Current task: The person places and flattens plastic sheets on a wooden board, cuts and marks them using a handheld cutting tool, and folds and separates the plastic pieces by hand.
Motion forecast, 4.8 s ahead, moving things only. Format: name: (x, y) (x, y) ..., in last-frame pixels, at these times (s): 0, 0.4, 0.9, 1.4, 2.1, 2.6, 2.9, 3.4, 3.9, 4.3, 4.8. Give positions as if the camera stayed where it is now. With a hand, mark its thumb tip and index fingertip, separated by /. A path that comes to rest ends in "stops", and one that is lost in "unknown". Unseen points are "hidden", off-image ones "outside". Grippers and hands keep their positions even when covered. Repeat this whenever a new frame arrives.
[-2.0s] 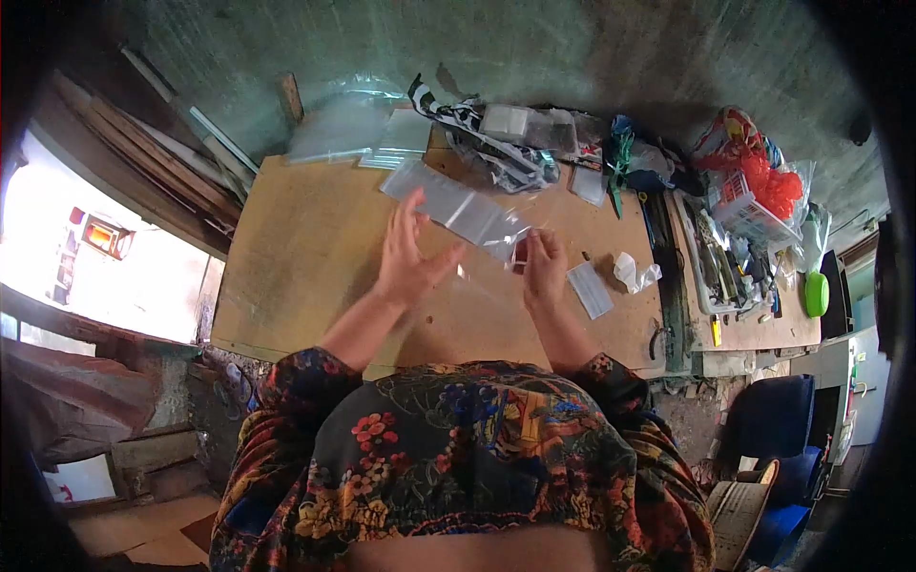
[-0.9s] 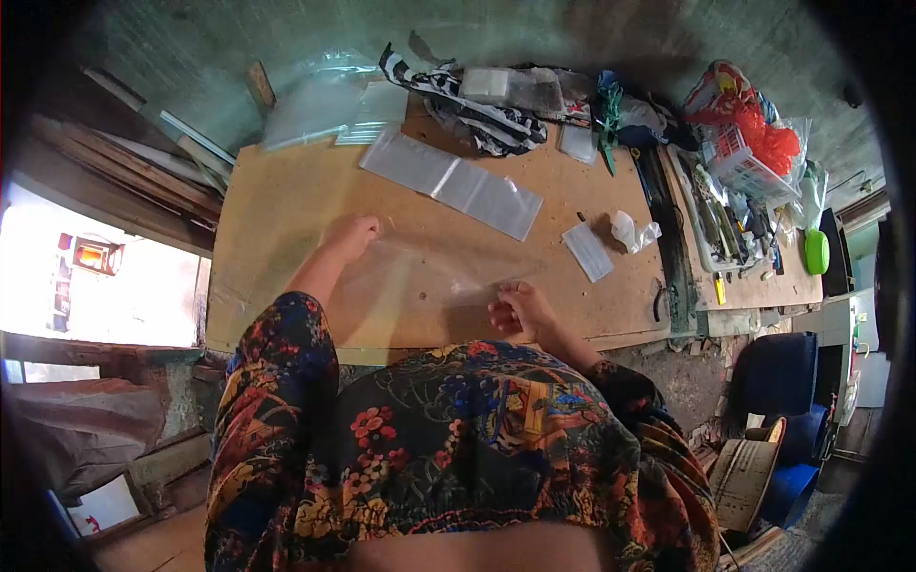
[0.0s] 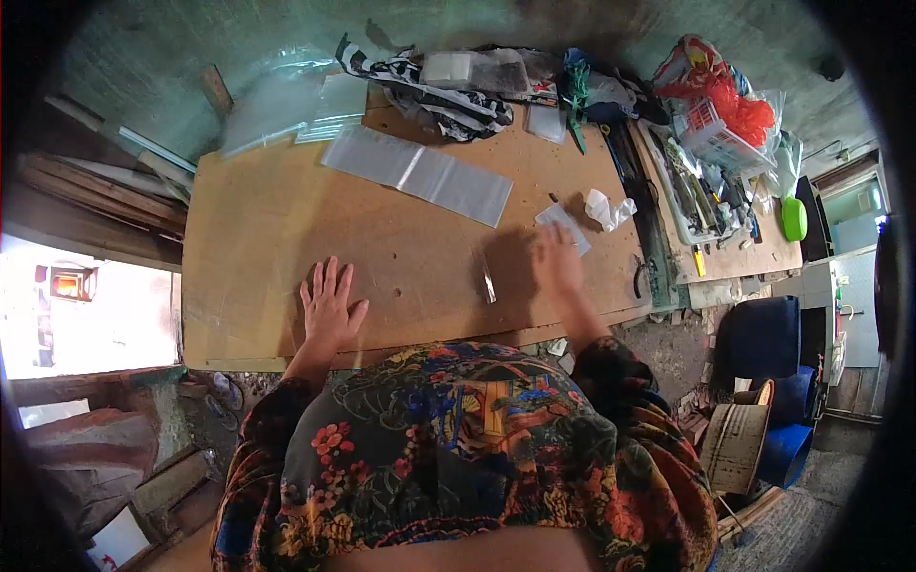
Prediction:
small clear plastic piece: hidden hidden hidden hidden (532, 235) (480, 241) (457, 242) (451, 250) (433, 269) (463, 277) hidden
left hand: (361, 303)/(347, 266) (358, 308)/(348, 269) (460, 306)/(452, 268) (517, 268)/(496, 236) (526, 222)/(517, 234) (468, 200)/(472, 204) (445, 203)/(447, 217) (423, 217)/(410, 241) (370, 241)/(367, 225) (457, 274)/(456, 259) (468, 271)/(467, 244)
right hand: (535, 247)/(542, 229) (563, 249)/(565, 241) (562, 245)/(564, 240) (575, 219)/(574, 210) (547, 228)/(550, 230) (556, 199)/(558, 197) (571, 193)/(584, 183) (473, 221)/(476, 218) (503, 270)/(497, 271) (495, 285)/(490, 261) (499, 291)/(497, 263)

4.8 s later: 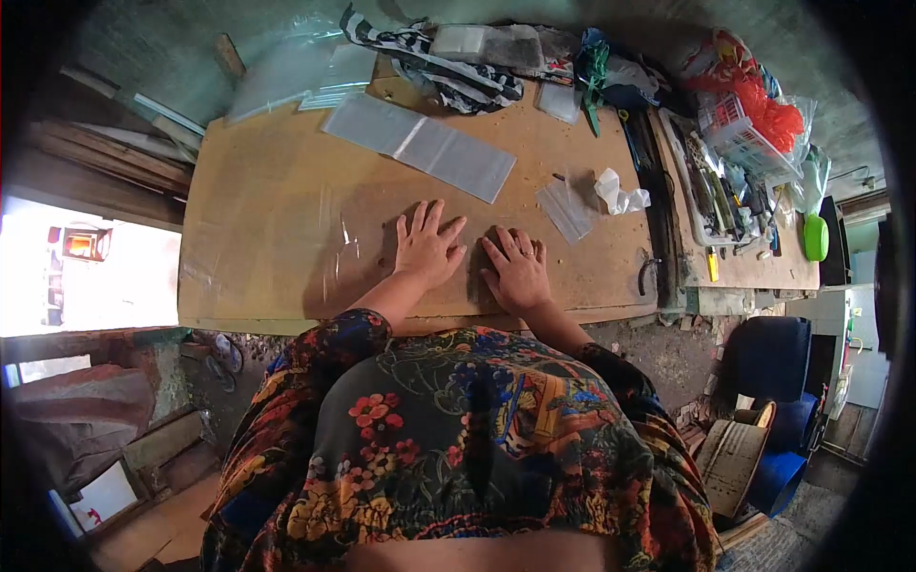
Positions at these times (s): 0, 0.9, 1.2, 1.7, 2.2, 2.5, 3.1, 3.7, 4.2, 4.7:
curved black stick tool: (641, 276) (641, 276) (645, 272) (594, 240) (483, 235) (481, 237) (602, 255) (558, 242) (481, 237) (547, 227)
left hand: (458, 247)/(460, 219) (457, 251)/(459, 221) (459, 249)/(458, 219) (459, 251)/(457, 220) (450, 258)/(457, 221) (448, 259)/(457, 219) (456, 249)/(457, 221) (460, 253)/(458, 220) (447, 262)/(457, 220) (458, 253)/(458, 218)
right hand: (488, 271)/(488, 240) (530, 260)/(542, 238) (637, 271)/(654, 271) (594, 249)/(594, 244) (496, 243)/(503, 243) (493, 245)/(497, 243) (602, 269)/(597, 269) (561, 257)/(562, 257) (492, 246)/(497, 244) (545, 238)/(546, 236)

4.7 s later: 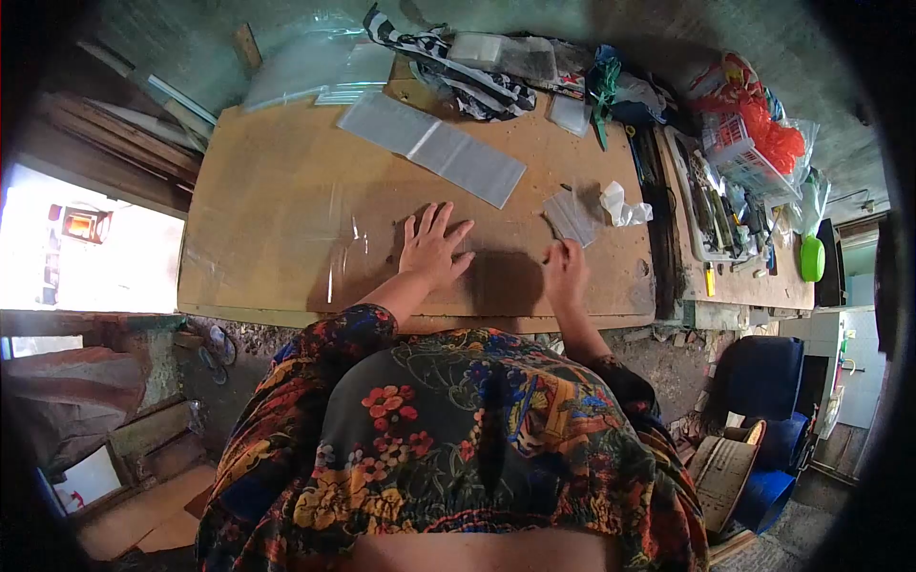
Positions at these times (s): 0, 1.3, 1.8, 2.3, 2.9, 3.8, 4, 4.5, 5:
curved black stick tool: (554, 235) (514, 239) (491, 238) (491, 236) (555, 234) (569, 239) (571, 239) (582, 240) (583, 237)
left hand: (466, 254)/(467, 220) (464, 253)/(466, 224) (457, 256)/(465, 225) (455, 257)/(465, 225) (465, 252)/(464, 218) (374, 281)/(379, 253) (322, 274)/(327, 250) (303, 259)/(319, 243) (276, 251)/(274, 230)
right hand: (551, 244)/(552, 243) (522, 254)/(524, 249) (502, 247)/(508, 245) (504, 246)/(510, 246) (556, 248)/(556, 247) (571, 255)/(571, 254) (574, 255)/(575, 252) (584, 255)/(583, 254) (584, 254)/(586, 253)

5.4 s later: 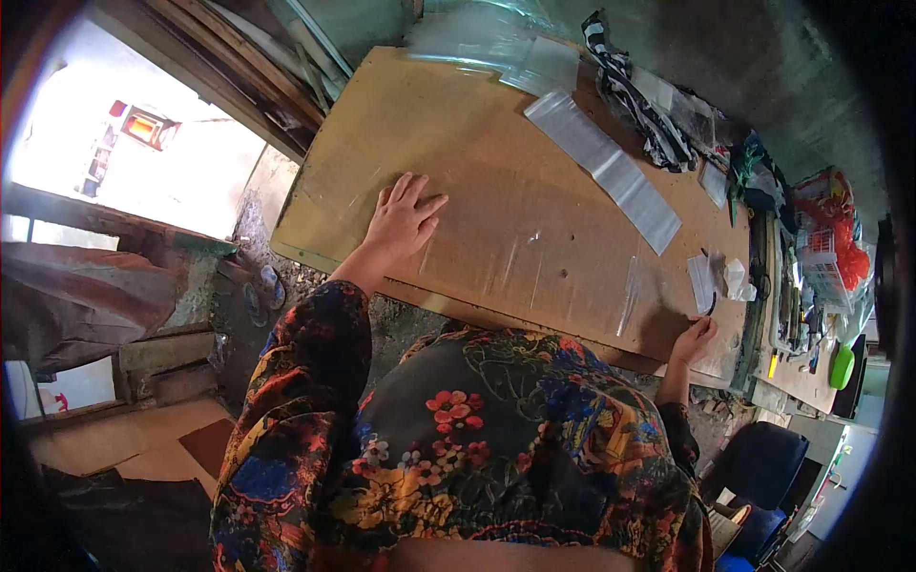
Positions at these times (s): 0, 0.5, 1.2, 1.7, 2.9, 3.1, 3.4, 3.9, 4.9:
long clear plastic sheet: (520, 253) (520, 253) (520, 253) (520, 253) (530, 250) (519, 240) (552, 254) (556, 264) (398, 132)
curved black stick tool: (713, 305) (621, 237) (459, 207) (498, 187) (740, 348) (737, 345) (746, 346) hidden hidden
left hand: (434, 220)/(443, 197) (432, 220)/(441, 196) (430, 222)/(441, 197) (431, 220)/(441, 194) (506, 296)/(521, 279) (488, 272)/(497, 264) (533, 267)/(530, 257) (480, 243)/(489, 234) (380, 216)/(378, 207)
right hand: (704, 317)/(703, 316) (623, 254)/(624, 251) (478, 217)/(487, 217) (515, 207)/(518, 208) (732, 353)/(732, 355) (725, 348)/(725, 351) (731, 343)/(739, 342) (608, 250)/(596, 243) (524, 144)/(529, 113)

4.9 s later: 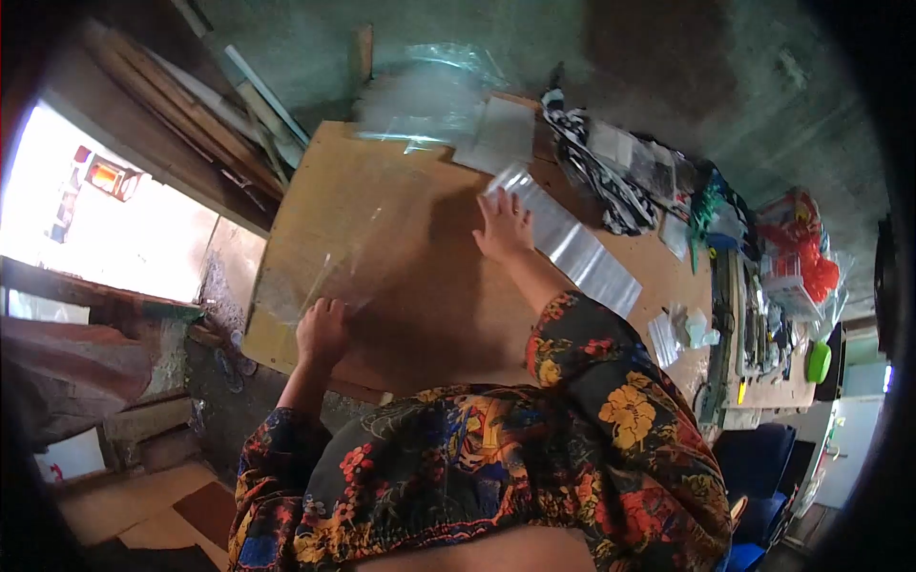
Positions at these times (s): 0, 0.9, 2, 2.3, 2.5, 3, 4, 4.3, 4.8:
long clear plastic sheet: (351, 246) (332, 273) stops
stack of long plastic sheets: (564, 240) (563, 261) (564, 291) (489, 211) (457, 179) (450, 186) stops
long clear plastic sheet: hidden hidden hidden (694, 271) (744, 289) (676, 318) (606, 369) (571, 347) (579, 354)
left hand: (342, 319)/(340, 310) (490, 262)/(467, 245) (515, 269)/(504, 276) (403, 181)/(399, 180) (425, 167)/(393, 162) (615, 329)/(614, 307) (548, 378)/(530, 356) (509, 299)/(499, 299) (547, 345)/(547, 306)
right hand: (479, 230)/(484, 195) (548, 302)/(542, 294) (652, 253)/(655, 256) (754, 284)/(752, 287) (770, 301)/(767, 304) (702, 296)/(698, 304) (654, 324)/(651, 332) (644, 325)/(644, 331) (629, 347)/(643, 324)

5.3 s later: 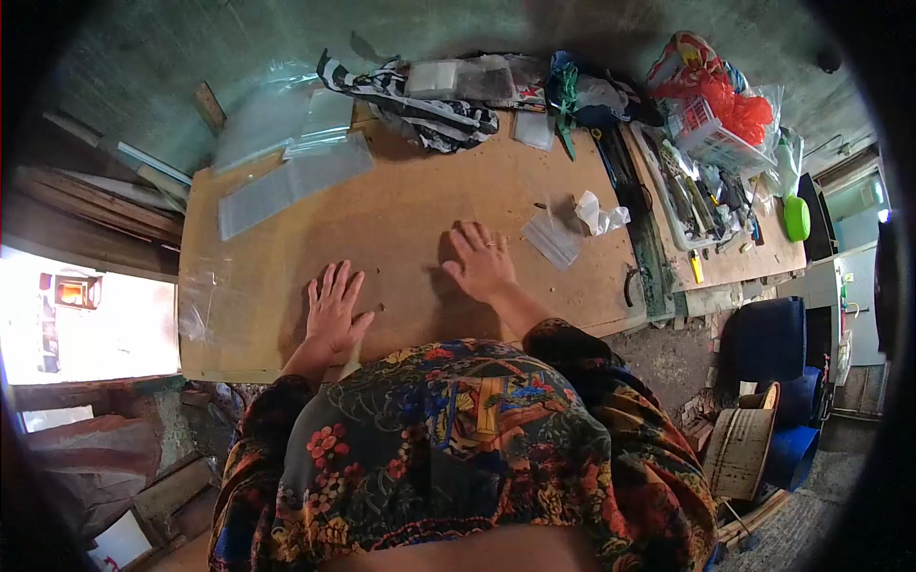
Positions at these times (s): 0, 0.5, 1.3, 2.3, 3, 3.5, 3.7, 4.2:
small clear plastic piece: hidden (549, 225) (465, 273) (450, 270) (442, 263) (435, 272) hidden hidden
left hand: (368, 314)/(359, 276) (357, 322)/(355, 278) (450, 252)/(446, 258) (434, 260)/(423, 264) (426, 265)/(425, 233) (400, 268)/(382, 237) (407, 276)/(395, 240) (394, 264)/(379, 230)
right hand: (448, 263)/(455, 229) (566, 234)/(569, 230) (483, 256)/(483, 254) (468, 239)/(466, 231) (469, 262)/(460, 243) (470, 291)/(470, 259) (443, 290)/(441, 253) (491, 300)/(491, 267)

